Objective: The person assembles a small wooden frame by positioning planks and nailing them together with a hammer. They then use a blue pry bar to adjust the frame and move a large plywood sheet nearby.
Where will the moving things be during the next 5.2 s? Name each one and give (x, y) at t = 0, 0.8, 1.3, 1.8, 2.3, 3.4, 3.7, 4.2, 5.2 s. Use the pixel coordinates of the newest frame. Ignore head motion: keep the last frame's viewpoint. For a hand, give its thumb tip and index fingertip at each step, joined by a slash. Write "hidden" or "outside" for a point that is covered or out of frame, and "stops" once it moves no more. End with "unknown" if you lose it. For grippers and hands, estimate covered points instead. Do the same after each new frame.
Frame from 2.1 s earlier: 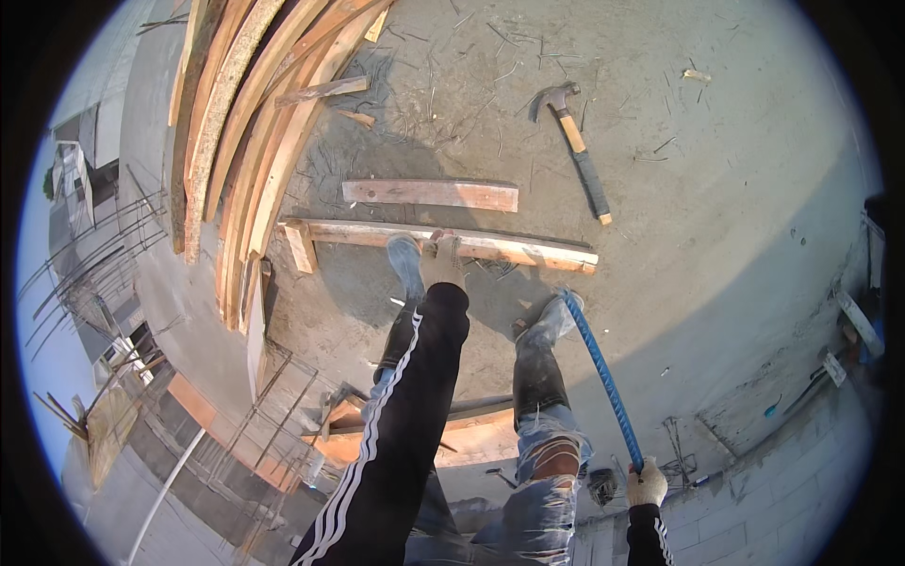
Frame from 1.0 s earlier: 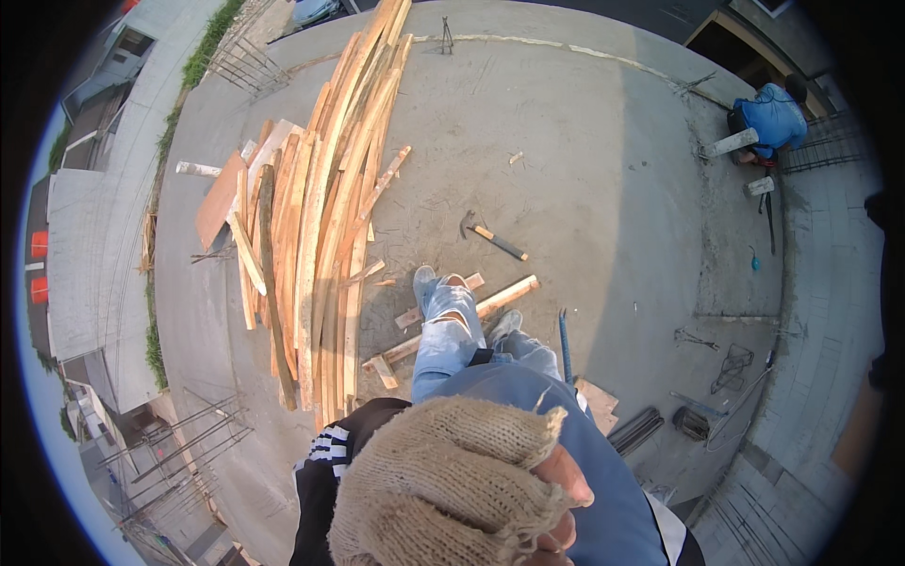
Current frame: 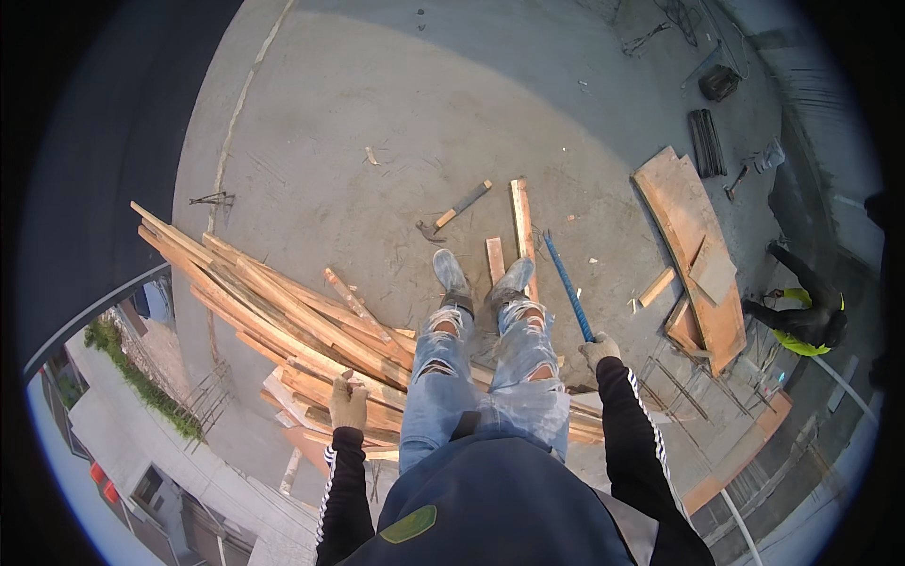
blue pry bar: (573, 297) (550, 248) (548, 270) (535, 283) (510, 289) (526, 285) (529, 287) (559, 369) (563, 392)
left hand: (362, 389)/(353, 374) (379, 425)/(375, 415) (357, 405)/(354, 396) (387, 329)/(386, 316) (502, 215)/(496, 216) (520, 228)/(513, 236) (526, 257)/(527, 259) (527, 331)/(524, 329) (367, 293)/(367, 292)
right hand: (581, 347)/(589, 349) (564, 268)/(567, 268) (556, 324)/(562, 324) (542, 350)/(550, 350) (529, 356)/(534, 354) (528, 357)/(534, 358) (532, 357)/(538, 356) (544, 433)/(549, 432) (539, 449)/(539, 452)

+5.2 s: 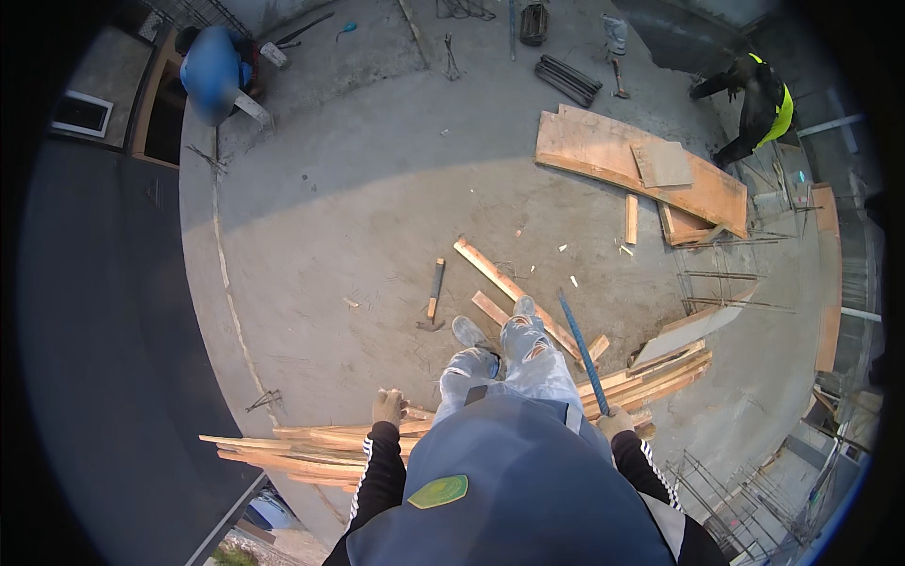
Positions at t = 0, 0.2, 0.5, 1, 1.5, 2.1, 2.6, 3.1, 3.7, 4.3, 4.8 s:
blue pry bar: (588, 362) (587, 346) (569, 351) (566, 357) (602, 396) hidden hidden (584, 264) (504, 269) (541, 265) (581, 249)
left hand: (395, 390)/(396, 390) (428, 322)/(432, 319) (442, 270)/(455, 273) (458, 273)/(465, 276) (483, 327)/(470, 326) (352, 361)/(357, 366) (451, 229)/(449, 232) (457, 143)/(453, 148) (656, 76)/(665, 84) (468, 57)/(465, 59) (412, 52)/(399, 54)
right hand: (602, 418)/(606, 420) (622, 426)/(630, 426) (635, 434)/(645, 433) (630, 425)/(640, 425) (609, 450)/(612, 451) (565, 411)/(571, 416) (582, 325)/(584, 336) (579, 270)/(576, 285) (493, 249)/(484, 260) (539, 252)/(534, 252) (580, 223)/(578, 224)

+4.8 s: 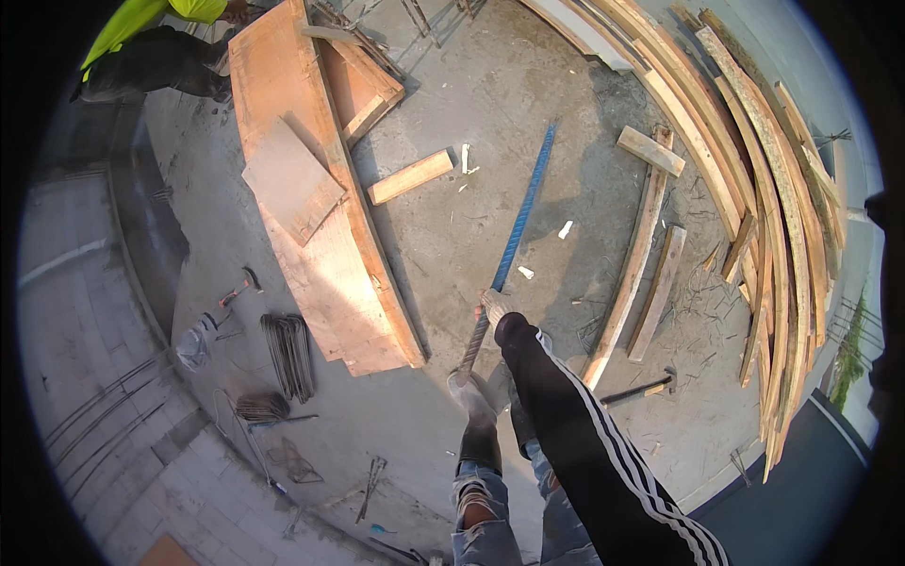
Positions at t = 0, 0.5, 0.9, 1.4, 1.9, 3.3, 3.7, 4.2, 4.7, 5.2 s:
blue pry bar: (512, 246) (500, 232) stops
long wooden plank: (638, 258) (638, 258) (638, 258) (638, 258) (638, 258) (638, 258) (643, 270) (663, 315) (620, 334) (716, 252)
short wooden block: (651, 151) (651, 151) (651, 151) (651, 151) (651, 151) (651, 151) (651, 151) (634, 177) (599, 189) (599, 189)
left hand: outside (430, 560)/(434, 554) (459, 520)/(452, 510) (441, 517)/(435, 513) (410, 512)/(406, 508) (526, 488)/(540, 470) (521, 276)/(528, 267) (592, 291)/(603, 285) (602, 320)/(624, 307) (591, 287)/(591, 265)
right hand: (485, 290)/(488, 289) (509, 394)/(506, 398) (492, 497)/(498, 493) (493, 505)/(491, 499) (506, 506)/(503, 496) (591, 453)/(589, 450) (595, 337)/(615, 333) (643, 399)/(665, 383) (665, 428)/(669, 420) (629, 305)/(662, 291)

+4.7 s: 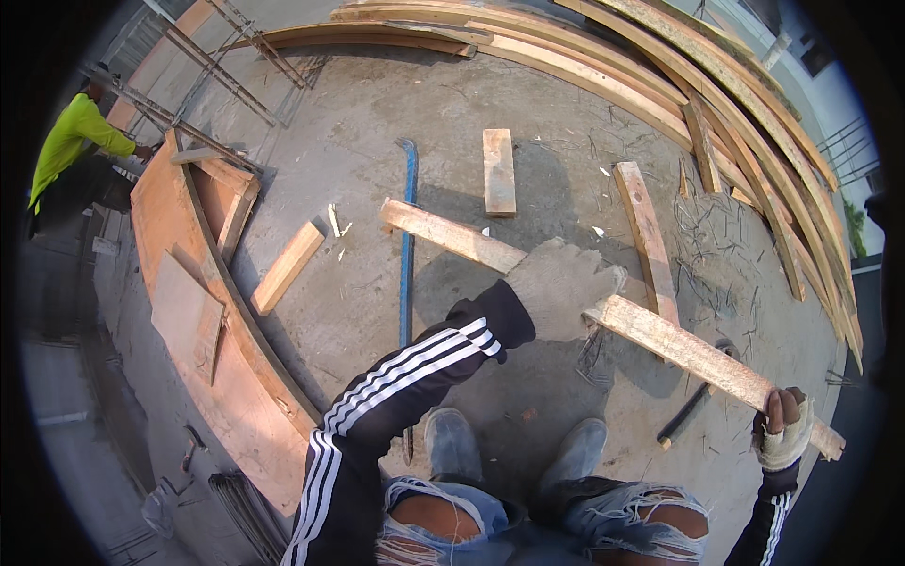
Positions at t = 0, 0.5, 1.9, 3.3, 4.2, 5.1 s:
claw hammer: (697, 399) (697, 399) (697, 399) (697, 399) (702, 394) (715, 396)
long wooden plank: (622, 314) (662, 119) (397, 210) (365, 168) (509, 312) (527, 326)
left hand: (588, 321)/(609, 279) (534, 271)/(515, 241) (310, 166)/(378, 137) (382, 268)/(367, 230) (426, 373)/(414, 327) (503, 355)/(494, 330)
right hand: (769, 410)/(775, 393) (607, 259)/(646, 218) (566, 367)/(593, 331) (631, 333)/(645, 322) (683, 405)/(701, 407) (705, 401)/(701, 407)

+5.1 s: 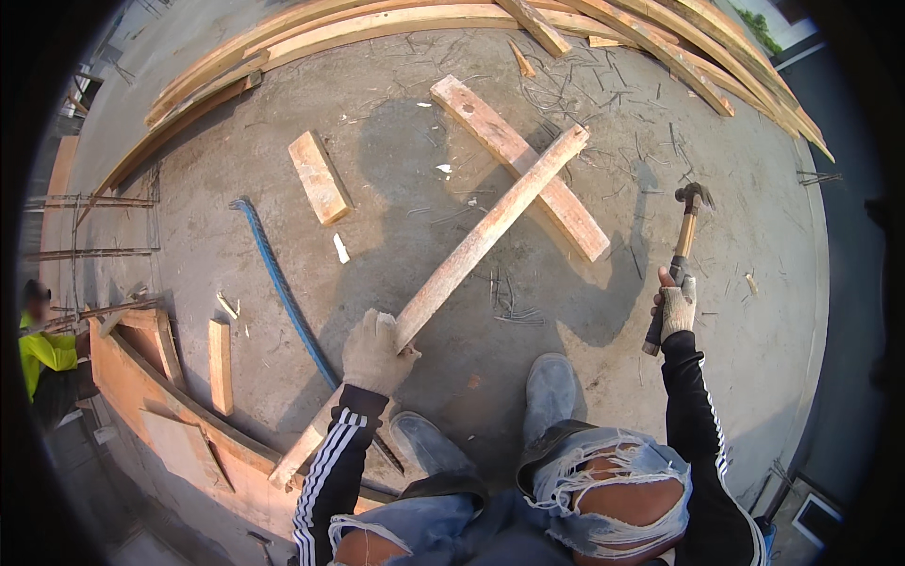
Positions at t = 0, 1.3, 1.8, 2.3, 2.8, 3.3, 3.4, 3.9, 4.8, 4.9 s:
claw hammer: (679, 263) (686, 166) (644, 198) (668, 252) (646, 226) (644, 214) (652, 239) (669, 256) (609, 99) (606, 98)
long wooden plank: (428, 300) (429, 294) (424, 305) (435, 310) (450, 309) (451, 308) (450, 307) (451, 308) (449, 318) (448, 317)
left hand: (411, 346)/(387, 329) (411, 349)/(388, 331) (415, 348)/(391, 326) (420, 362)/(402, 321) (424, 371)/(409, 329) (429, 370)/(400, 322) (431, 370)/(403, 317) stops
right hand: (668, 274)/(668, 282) (648, 188)/(653, 201) (639, 203)/(649, 215) (658, 270)/(674, 277) (637, 228)/(651, 226) (626, 212)/(643, 201) (640, 244)/(660, 232) (674, 261)/(674, 249) (596, 99)/(602, 93) (592, 98)/(598, 90)

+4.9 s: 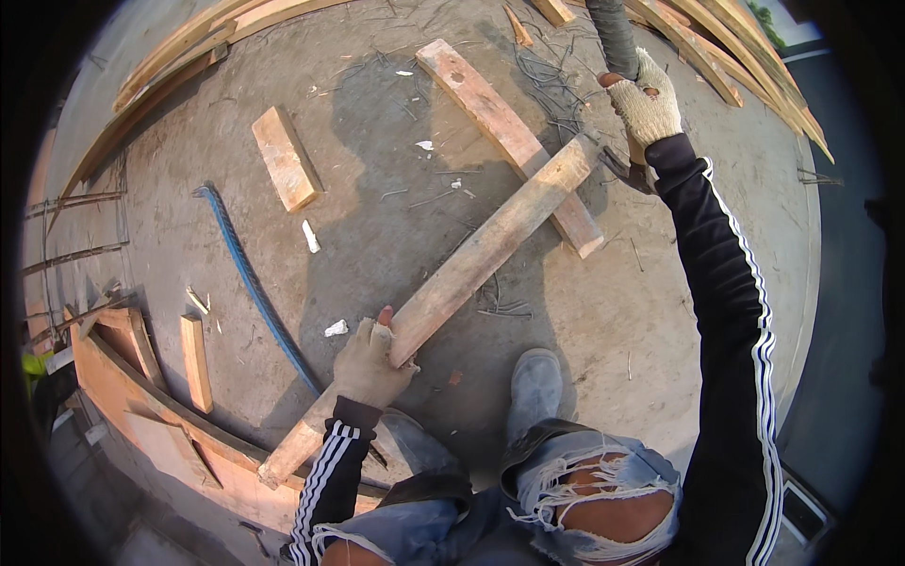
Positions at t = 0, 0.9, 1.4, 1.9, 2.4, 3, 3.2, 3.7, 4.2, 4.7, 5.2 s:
claw hammer: (625, 78) (514, 59) (591, 64) (509, 50) (662, 103) (645, 295) (650, 311) (667, 286) (666, 145) (672, 114) (647, 258)
left hand: (408, 359)/(386, 311) (405, 358)/(389, 309) (406, 359)/(389, 309) (405, 360)/(387, 312) (418, 367)/(399, 317) (382, 363)/(378, 311) (396, 357)/(387, 305) (397, 351)/(393, 299) (400, 351)/(390, 298) (404, 356)/(391, 298) (438, 351)/(418, 293)
right hand: (603, 73)/(609, 65) (492, 62)/(500, 51) (561, 42)/(569, 40) (497, 45)/(510, 34) (641, 86)/(651, 86) (632, 313)/(632, 298) (629, 335)/(642, 320) (656, 280)/(657, 292) (646, 148)/(659, 160) (650, 114)/(663, 131) (652, 247)/(638, 258)

